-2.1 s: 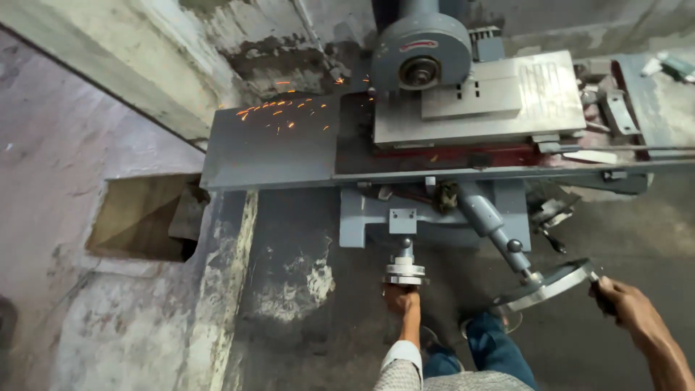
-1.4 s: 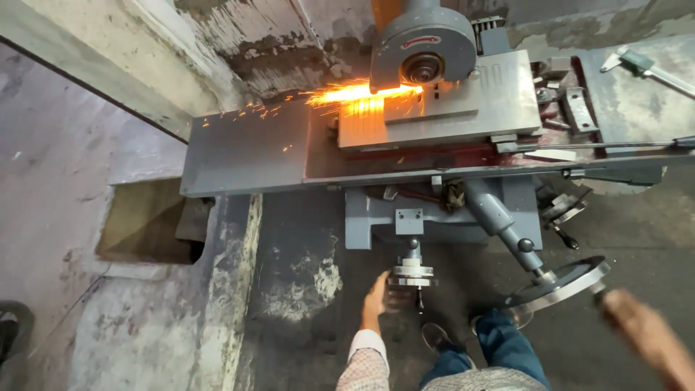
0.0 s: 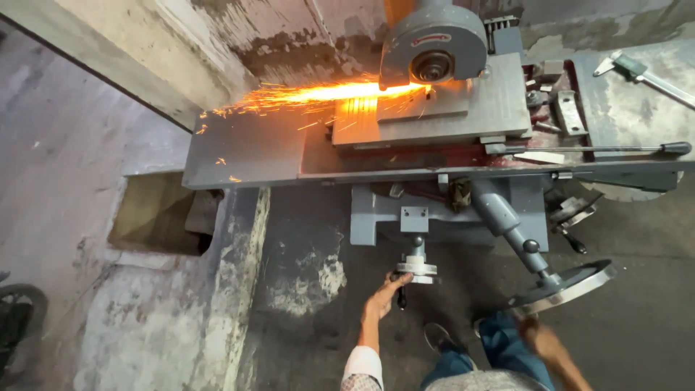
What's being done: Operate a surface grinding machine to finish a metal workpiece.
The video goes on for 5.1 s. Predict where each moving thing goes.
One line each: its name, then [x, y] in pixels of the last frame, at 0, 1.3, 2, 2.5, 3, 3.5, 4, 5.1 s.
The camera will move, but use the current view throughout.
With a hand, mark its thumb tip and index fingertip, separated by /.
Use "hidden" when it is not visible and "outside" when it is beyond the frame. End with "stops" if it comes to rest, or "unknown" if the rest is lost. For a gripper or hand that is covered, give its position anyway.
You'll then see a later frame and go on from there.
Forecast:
left hand: [409, 277]/[401, 269] [418, 272]/[387, 276] [376, 272]/[385, 286] [400, 272]/[413, 287] [412, 273]/[418, 283] [409, 276]/[411, 286] [407, 293]/[401, 285] [412, 270]/[432, 276]
right hand: [525, 319]/[523, 332] [535, 340]/[547, 320] [598, 292]/[602, 287] [524, 331]/[526, 347] [537, 327]/[538, 335] [532, 327]/[524, 331] [623, 290]/[608, 306] [628, 285]/[627, 294]

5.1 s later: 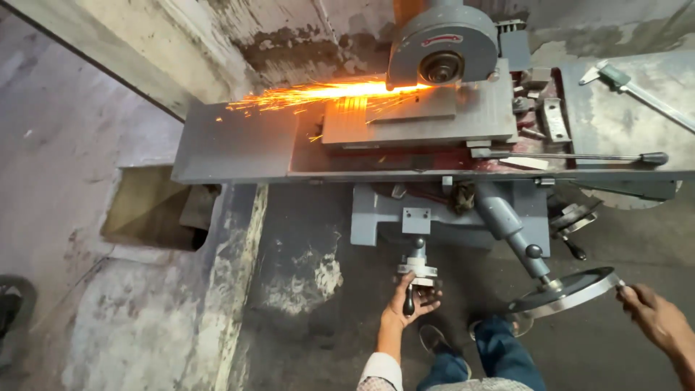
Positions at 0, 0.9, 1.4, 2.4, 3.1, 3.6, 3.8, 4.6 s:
left hand: [412, 270]/[431, 277] [435, 282]/[434, 288] [444, 277]/[463, 289] [453, 302]/[437, 307] [457, 316]/[442, 319] [452, 305]/[441, 312] [436, 300]/[432, 297] [434, 294]/[429, 285]
right hand: [625, 291]/[624, 300] [579, 314]/[586, 317] [587, 305]/[591, 303] [560, 317]/[565, 311] [625, 293]/[634, 304] [553, 326]/[545, 331] [613, 292]/[623, 292] [523, 335]/[521, 345]

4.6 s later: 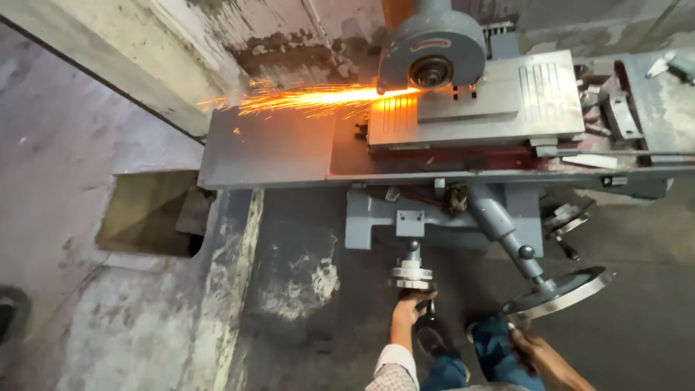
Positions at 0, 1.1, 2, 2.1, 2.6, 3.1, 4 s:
left hand: [435, 292]/[429, 284] [386, 271]/[398, 278] [387, 269]/[395, 280] [393, 273]/[397, 284] [402, 279]/[408, 282] [399, 276]/[404, 278] [420, 280]/[396, 269]
right hand: [523, 331]/[522, 341] [578, 327]/[571, 342] [549, 321]/[544, 333] [596, 303]/[602, 315] [580, 313]/[576, 325] [565, 321]/[551, 334] [612, 299]/[612, 312]

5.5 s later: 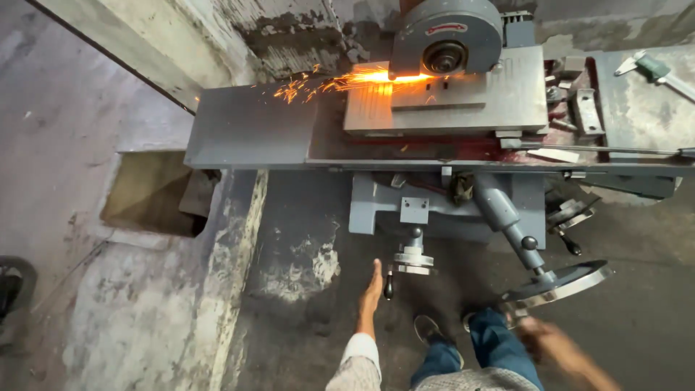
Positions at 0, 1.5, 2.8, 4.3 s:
left hand: [374, 260]/[376, 271] [404, 265]/[423, 272] [435, 268]/[427, 262] [443, 273]/[426, 265]
right hand: [530, 324]/[520, 330] [599, 296]/[596, 308] [561, 301]/[568, 296] [576, 299]/[578, 294]

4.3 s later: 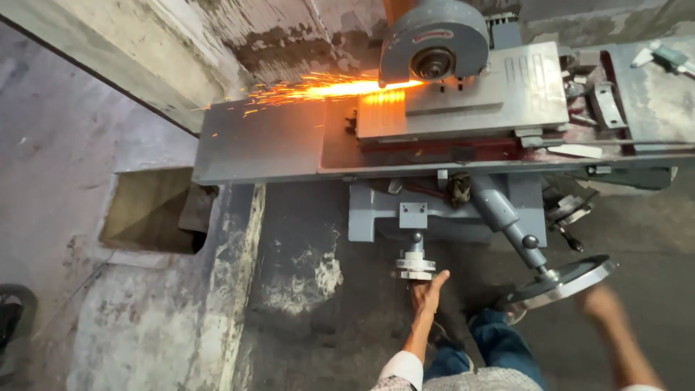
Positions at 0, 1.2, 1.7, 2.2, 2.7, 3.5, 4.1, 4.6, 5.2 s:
large chrome-rimmed handwheel: [559, 282] [557, 283] [561, 288] [558, 283] [561, 280] [555, 278] [565, 280] [549, 271] [556, 290]
left hand: [447, 275]/[429, 267] [449, 273]/[421, 274] [441, 287]/[430, 276] [444, 282]/[436, 284] [439, 278]/[419, 275] [439, 280]/[422, 267] [426, 275]/[399, 273] [375, 271]/[378, 274] [383, 266]/[406, 273]
right hand: [580, 293]/[581, 288] [536, 321]/[530, 337] [515, 320]/[519, 341] [519, 317]/[518, 329] [613, 294]/[605, 312] [530, 312]/[531, 315] [523, 316]/[525, 329] [548, 304]/[557, 303] [514, 324]/[509, 339]

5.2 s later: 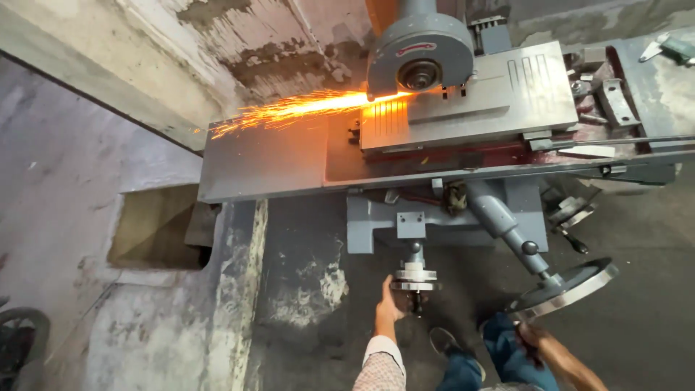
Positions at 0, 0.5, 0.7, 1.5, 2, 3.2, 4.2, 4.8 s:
large chrome-rimmed handwheel: [564, 290] [565, 280] [575, 285] [565, 276] [562, 284] [561, 283] [568, 293] [559, 279]
left hand: [388, 273]/[411, 279] [395, 269]/[403, 279] [404, 270]/[404, 276] [419, 278]/[406, 268] [411, 278]/[369, 264] [422, 281]/[420, 290] [413, 273]/[434, 284] [432, 277]/[430, 275]
right hand: [523, 326]/[519, 342] [582, 312]/[579, 321] [542, 319]/[542, 325] [603, 294]/[607, 310] [614, 291]/[607, 300] [632, 278]/[621, 295] [556, 314]/[557, 303] [527, 318]/[526, 336]

